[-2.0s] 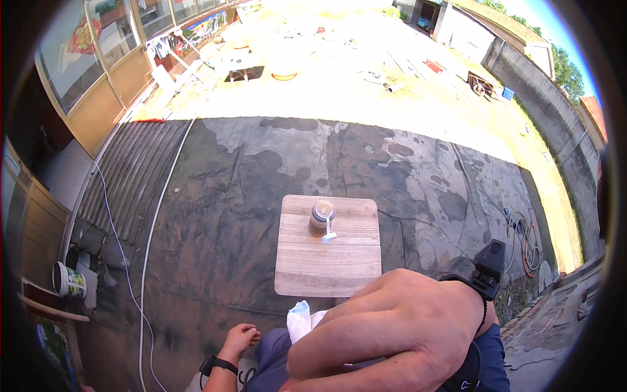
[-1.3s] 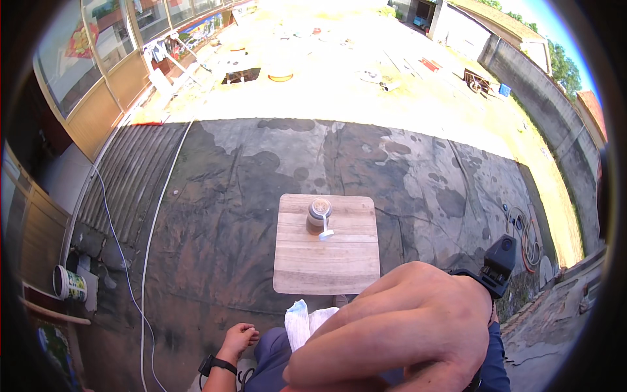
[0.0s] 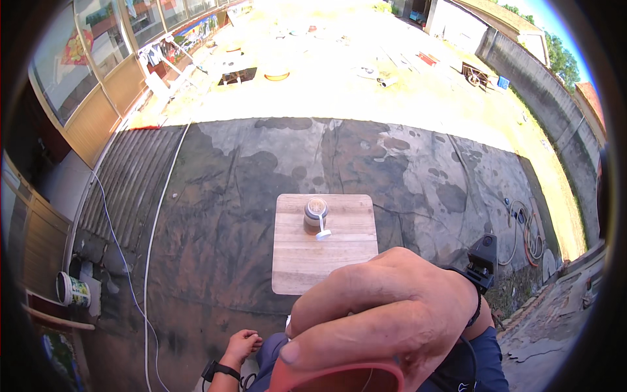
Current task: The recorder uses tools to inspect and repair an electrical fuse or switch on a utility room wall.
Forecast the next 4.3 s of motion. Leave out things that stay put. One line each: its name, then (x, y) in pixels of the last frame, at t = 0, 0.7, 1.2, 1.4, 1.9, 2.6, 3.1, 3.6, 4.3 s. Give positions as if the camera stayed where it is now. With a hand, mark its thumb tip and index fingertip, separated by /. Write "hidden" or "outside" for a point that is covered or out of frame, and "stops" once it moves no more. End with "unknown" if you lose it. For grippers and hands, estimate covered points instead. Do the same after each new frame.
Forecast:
small reddish-brown cup: (338, 377) (377, 209) (370, 222) (365, 226) (351, 232) (346, 228) stops
clear tea bottle with white tethered cap: (315, 214) (315, 214) (315, 214) (315, 214) (313, 213) (308, 219) (310, 215) (314, 207) (327, 233)
left hand: (256, 335)/(258, 334) (267, 333)/(268, 332) (285, 283)/(279, 281) (299, 254)/(284, 244) (316, 232)/(295, 210) (318, 239)/(298, 216) (320, 233)/(300, 211) (319, 223)/(306, 203) (328, 247)/(322, 228)
right hand: outside/(313, 360) (374, 231)/(377, 201) (368, 240)/(371, 219) (362, 244)/(367, 226) (344, 246)/(353, 233) (342, 245)/(350, 229) (342, 245)/(352, 229) (357, 255)/(369, 241) (372, 273)/(385, 262)

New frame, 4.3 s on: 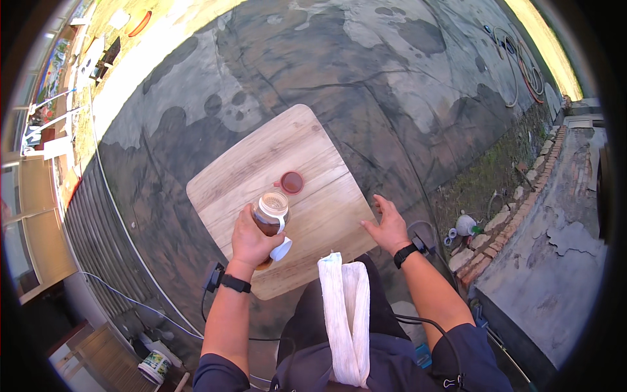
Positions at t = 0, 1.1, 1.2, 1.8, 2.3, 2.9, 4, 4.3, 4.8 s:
clear tea bottle with white tethered cap: (266, 220) (275, 219) (275, 219) (275, 220) (274, 221) (241, 199) (231, 189) stops
left hand: (281, 233)/(258, 208) (287, 230)/(264, 210) (288, 230)/(264, 209) (287, 231)/(261, 209) (287, 233)/(261, 213) (264, 215)/(230, 196) (250, 213)/(204, 197) (261, 281)/(237, 263) (281, 351)/(272, 344)
right hand: (364, 224)/(377, 196) (382, 225)/(394, 201) unknown

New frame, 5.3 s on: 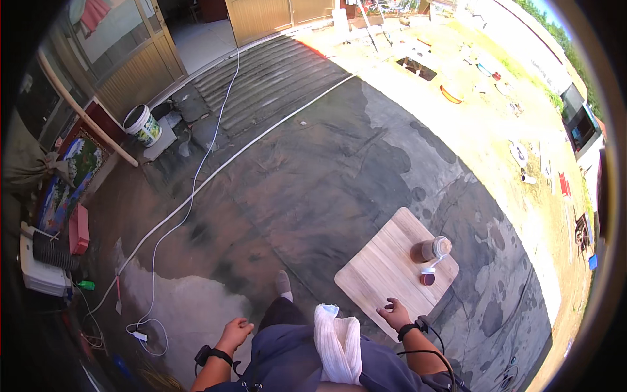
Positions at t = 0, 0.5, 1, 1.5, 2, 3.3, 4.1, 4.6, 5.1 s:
left hand: (253, 326)/(246, 322) (207, 275)/(205, 273) (203, 222)/(201, 226) (201, 165)/(199, 172) (200, 106)/(199, 111) (184, 50)/(183, 56) (170, 31)/(169, 34) (179, 20)/(179, 23) (202, 8)/(201, 11)
right hand: (378, 310)/(390, 299) (327, 239)/(340, 233) (309, 176)/(320, 178) (281, 104)/(289, 108) (275, 75)/(281, 78) (209, 28)/(215, 32) (201, 11)/(206, 15) (220, 3)/(225, 6) (233, 3)/(236, 7)

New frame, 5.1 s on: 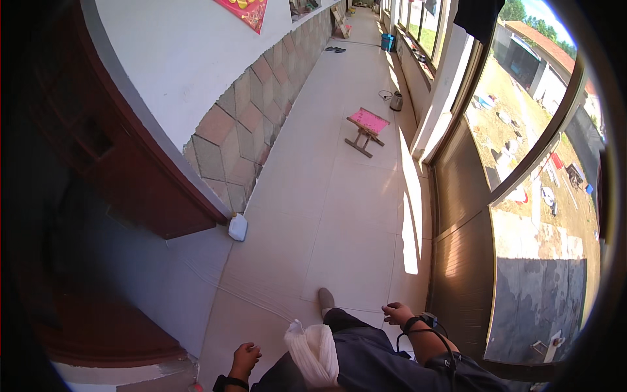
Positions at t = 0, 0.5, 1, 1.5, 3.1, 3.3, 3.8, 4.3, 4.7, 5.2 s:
left hand: (259, 348)/(254, 345) (250, 250)/(246, 251) (268, 150)/(265, 153) (299, 113)/(295, 117) (319, 74)/(315, 79) (319, 68)/(315, 73) (331, 48)/(330, 51) (342, 38)/(342, 42) (348, 34)/(348, 36) (351, 25)/(351, 26)
right hand: (383, 308)/(387, 308) (360, 202)/(364, 206) (375, 160)/(377, 168) (385, 114)/(387, 121) (380, 79)/(382, 85) (375, 69)/(377, 74) (359, 48)/(359, 52) (360, 38)/(360, 42) (365, 35)/(364, 37) (367, 26)/(366, 28)

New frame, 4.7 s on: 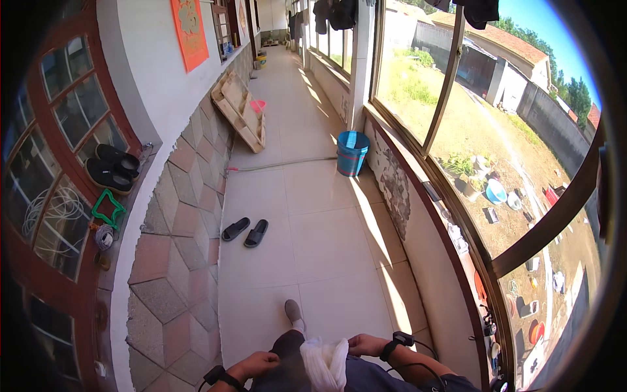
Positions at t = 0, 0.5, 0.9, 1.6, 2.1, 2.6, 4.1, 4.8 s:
left hand: (279, 364)/(280, 364) (262, 246)/(264, 250) (266, 188)/(266, 192) (264, 133)/(264, 137) (267, 117)/(266, 120) (267, 96)/(267, 98) (268, 69)/(268, 70) (264, 64)/(264, 65)
right hand: (345, 353)/(341, 354) (327, 235)/(325, 241) (321, 170)/(319, 174) (338, 135)/(339, 139) (322, 111)/(323, 114) (316, 94)/(316, 97) (298, 69)/(299, 70) (292, 61)/(292, 62)

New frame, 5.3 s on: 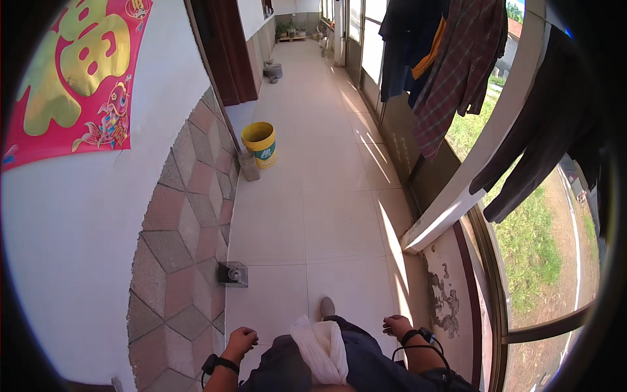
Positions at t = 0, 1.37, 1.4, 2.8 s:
left hand: (255, 334)/(255, 334) (262, 126)/(262, 129) (262, 124)/(262, 127) (214, 100)/(215, 100)
right hand: (385, 318)/(385, 320) (329, 106)/(330, 110) (328, 104)/(329, 107) (232, 76)/(233, 78)

